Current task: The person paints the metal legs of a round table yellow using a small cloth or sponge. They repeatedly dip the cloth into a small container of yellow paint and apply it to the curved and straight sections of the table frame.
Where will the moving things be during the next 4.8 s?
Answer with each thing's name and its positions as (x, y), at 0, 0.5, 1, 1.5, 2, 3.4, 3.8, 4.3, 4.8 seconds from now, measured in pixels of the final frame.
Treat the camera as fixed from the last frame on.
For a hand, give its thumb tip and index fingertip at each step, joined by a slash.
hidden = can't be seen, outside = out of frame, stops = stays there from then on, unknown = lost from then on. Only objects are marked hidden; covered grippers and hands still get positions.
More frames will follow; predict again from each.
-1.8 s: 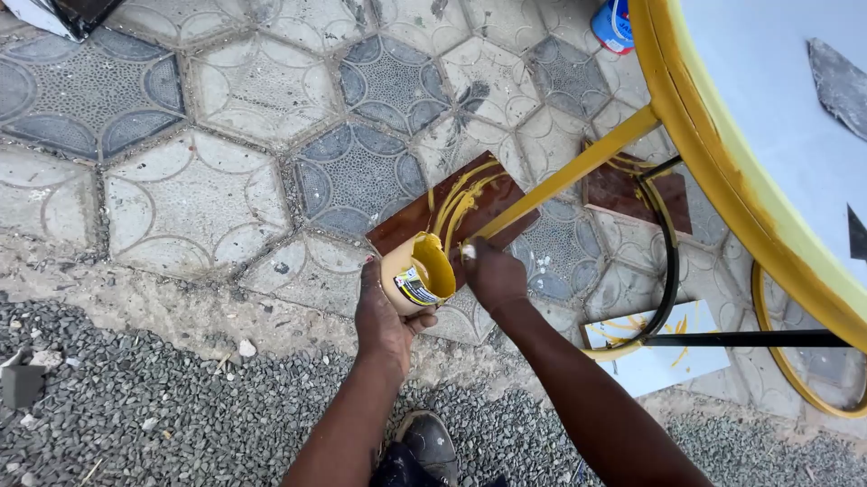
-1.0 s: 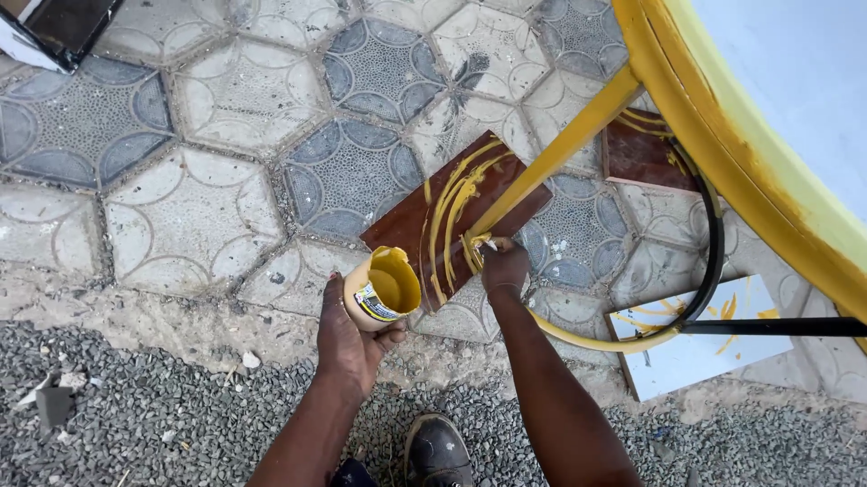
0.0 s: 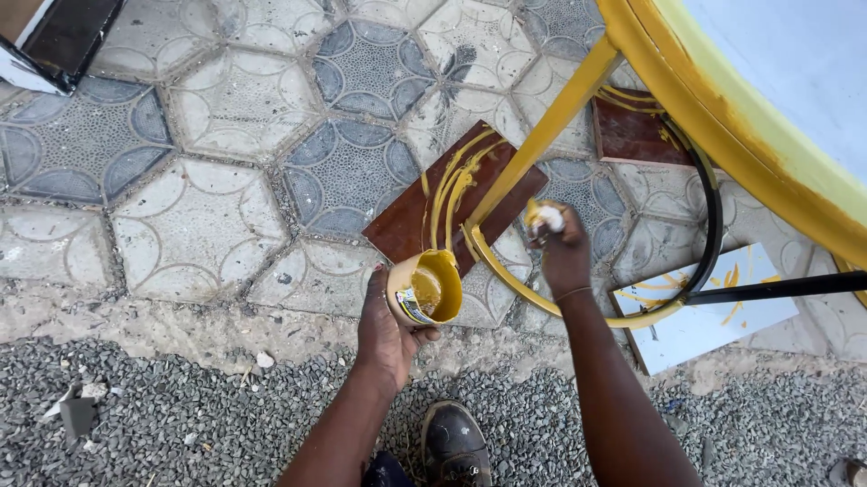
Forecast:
white sponge soaked in yellow paint: (543, 216) (522, 191) (491, 228) (502, 265) hidden (463, 310) (492, 270) (491, 247) (482, 238)
right hand: (544, 219)/(544, 209) (523, 191)/(511, 180) (500, 226)/(491, 222) (503, 272)/(488, 246) (439, 299)/(436, 307) (473, 280)/(454, 280) (516, 276)/(496, 265) (499, 255)/(496, 248) (481, 240)/(486, 239)

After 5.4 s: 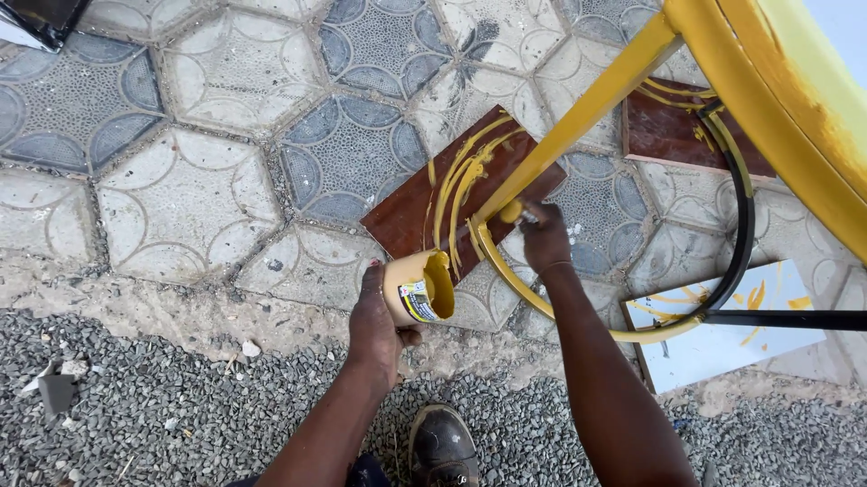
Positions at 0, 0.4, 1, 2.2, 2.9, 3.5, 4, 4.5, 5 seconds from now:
small tan container of yellow paint: (419, 288) (416, 282) (430, 293) (409, 292) (407, 297) (402, 305) (391, 297) (409, 301) (416, 301)
white sponge soaked in yellow paint: (515, 211) (528, 193) (521, 199) (503, 257) (543, 278) (406, 340) (416, 294) (448, 309) (457, 315)
left hand: (378, 263)/(412, 288) (373, 262)/(408, 284) (387, 268)/(428, 286) (364, 267)/(402, 291) (351, 267)/(390, 260) (343, 275)/(395, 260) (351, 268)/(398, 265) (359, 268)/(405, 287) (369, 271)/(411, 291)
right hand: (522, 216)/(523, 200) (542, 196)/(529, 174) (537, 200)/(526, 187) (501, 264)/(507, 254) (552, 283)/(554, 270) (435, 360)/(399, 318) (427, 323)/(406, 321) (475, 309)/(443, 287) (478, 311)/(454, 296)

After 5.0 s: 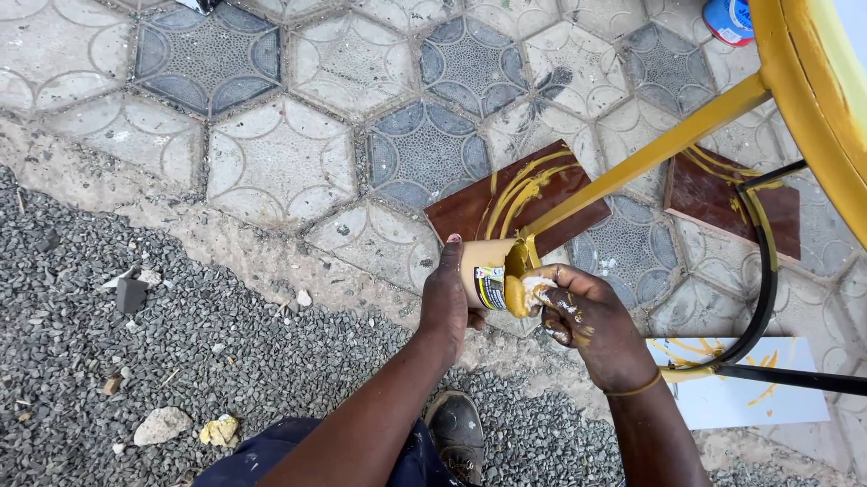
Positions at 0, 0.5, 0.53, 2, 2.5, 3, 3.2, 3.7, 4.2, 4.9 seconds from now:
white sponge soaked in yellow paint: (524, 294) (535, 295) (532, 296) (521, 288) (537, 288) (534, 303) (541, 310) (533, 308) (530, 306) (551, 310)
left hand: (458, 239)/(484, 267) (463, 239)/(482, 272) (464, 239)/(484, 272) (487, 243)/(509, 271) (470, 246)/(495, 277) (466, 248)/(491, 281) (464, 248)/(488, 279) (464, 247)/(486, 279) (459, 248)/(490, 278) (451, 239)/(474, 274)
right hand: (545, 292)/(523, 278) (562, 280)/(545, 276) (557, 280)/(542, 276) (519, 294)/(519, 278) (564, 286)/(544, 281) (545, 295)/(529, 282) (564, 296)/(543, 291) (555, 305)/(533, 292) (544, 300)/(531, 295) (557, 293)/(539, 289)

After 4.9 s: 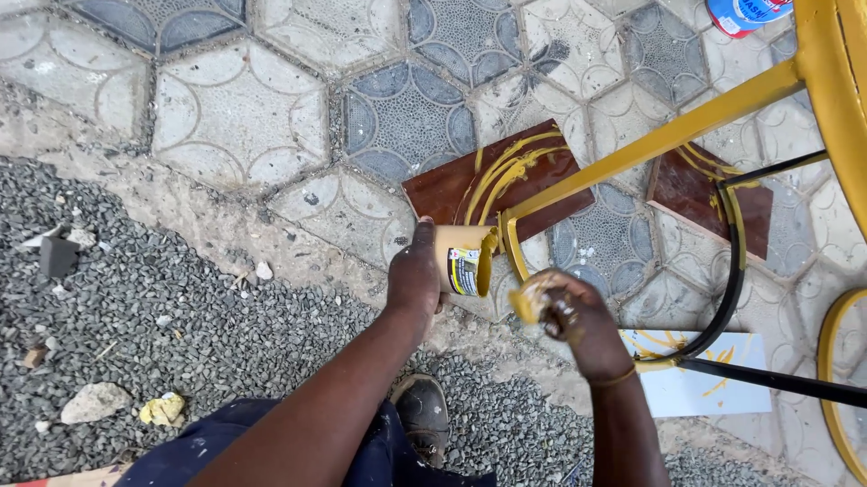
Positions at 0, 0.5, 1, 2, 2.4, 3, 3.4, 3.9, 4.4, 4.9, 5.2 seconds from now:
small tan container of yellow paint: (465, 260) (455, 248) (481, 253) (457, 242) (499, 267) (443, 224) (398, 191) (354, 182) (373, 191) (380, 189) (382, 191)
white sponge soaked in yellow paint: (530, 302) (532, 230) (545, 289) (527, 233) (575, 318) (532, 250) hidden hidden hidden hidden hidden
left hand: (429, 219)/(452, 258) (420, 210)/(441, 248) (450, 217)/(471, 254) (423, 209)/(447, 244) (475, 229)/(490, 265) (408, 189)/(434, 224) (352, 158)/(394, 195) (295, 155)/(347, 186) (315, 159)/(371, 188) stops
right hand: (538, 284)/(519, 278) (528, 234)/(536, 237) (535, 294)/(548, 295) (533, 227)/(525, 224) (575, 321)/(568, 319) (529, 251)/(531, 248) (507, 265)/(507, 253) (500, 219)/(508, 218) (498, 226)/(506, 222) (505, 174)/(515, 161) (503, 198)/(506, 190)

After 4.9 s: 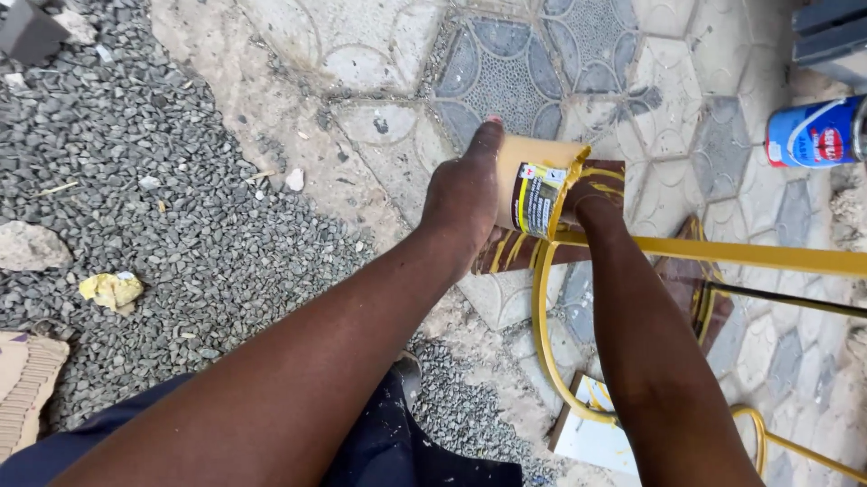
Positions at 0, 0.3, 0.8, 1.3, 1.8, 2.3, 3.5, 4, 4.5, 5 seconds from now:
small tan container of yellow paint: (539, 185) (536, 187) (557, 232) (558, 243) (562, 249) (560, 256) (542, 236) (548, 235) (560, 243) (552, 230)
white sponge soaked in yellow paint: hidden hidden (653, 258) (576, 254) (602, 269) (588, 296) (593, 285) (565, 292) (542, 328) (552, 340)
left hand: (505, 118)/(515, 174) (500, 122)/(516, 179) (528, 160)/(542, 224) (542, 178)/(553, 244) (541, 176)/(550, 246) (541, 198)/(539, 251) (526, 179)/(522, 225) (527, 181)/(522, 226) (545, 188)/(538, 232) (535, 175)/(528, 219)
right hand: (567, 198)/(578, 188) (557, 220)/(561, 214) (646, 277)/(658, 243) (585, 266)/(590, 275) (639, 267)/(614, 262) (615, 287)/(596, 259) (588, 293)/(594, 279) (557, 290)/(563, 289) (533, 328)/(545, 323) (532, 270)/(545, 253)

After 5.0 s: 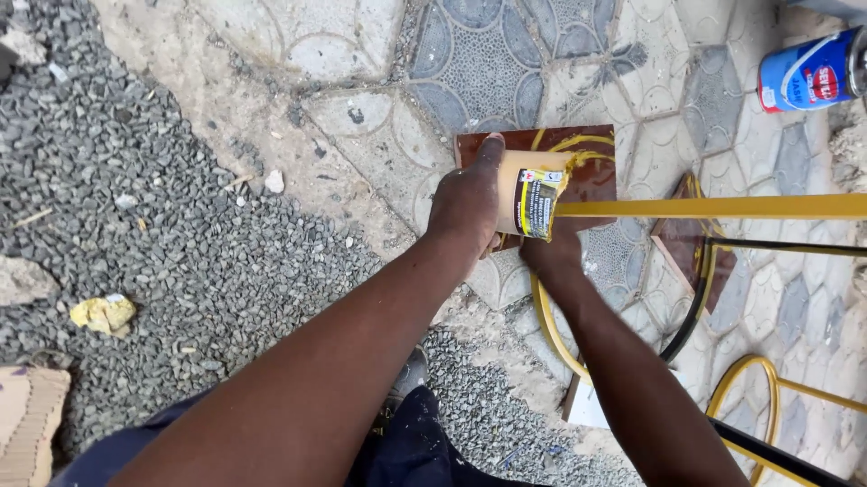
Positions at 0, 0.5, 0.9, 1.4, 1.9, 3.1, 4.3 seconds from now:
small tan container of yellow paint: (532, 193) (561, 246) (581, 280) (559, 265) (579, 287) (644, 395) (622, 465)
white sponge soaked in yellow paint: (551, 306) (562, 318) (632, 318) (574, 272) (619, 315) (703, 462) outside
left hand: (508, 138)/(509, 185) (545, 191)/(538, 236) (566, 202)/(559, 274) (561, 204)/(554, 263) (573, 226)/(566, 280) (648, 347)/(630, 388) (636, 427)/(609, 455)
right hand: (524, 239)/(537, 220) (565, 325)/(563, 311) (625, 334)/(641, 305) (580, 284)/(577, 280) (658, 318)/(637, 302) (745, 450)/(720, 446) outside

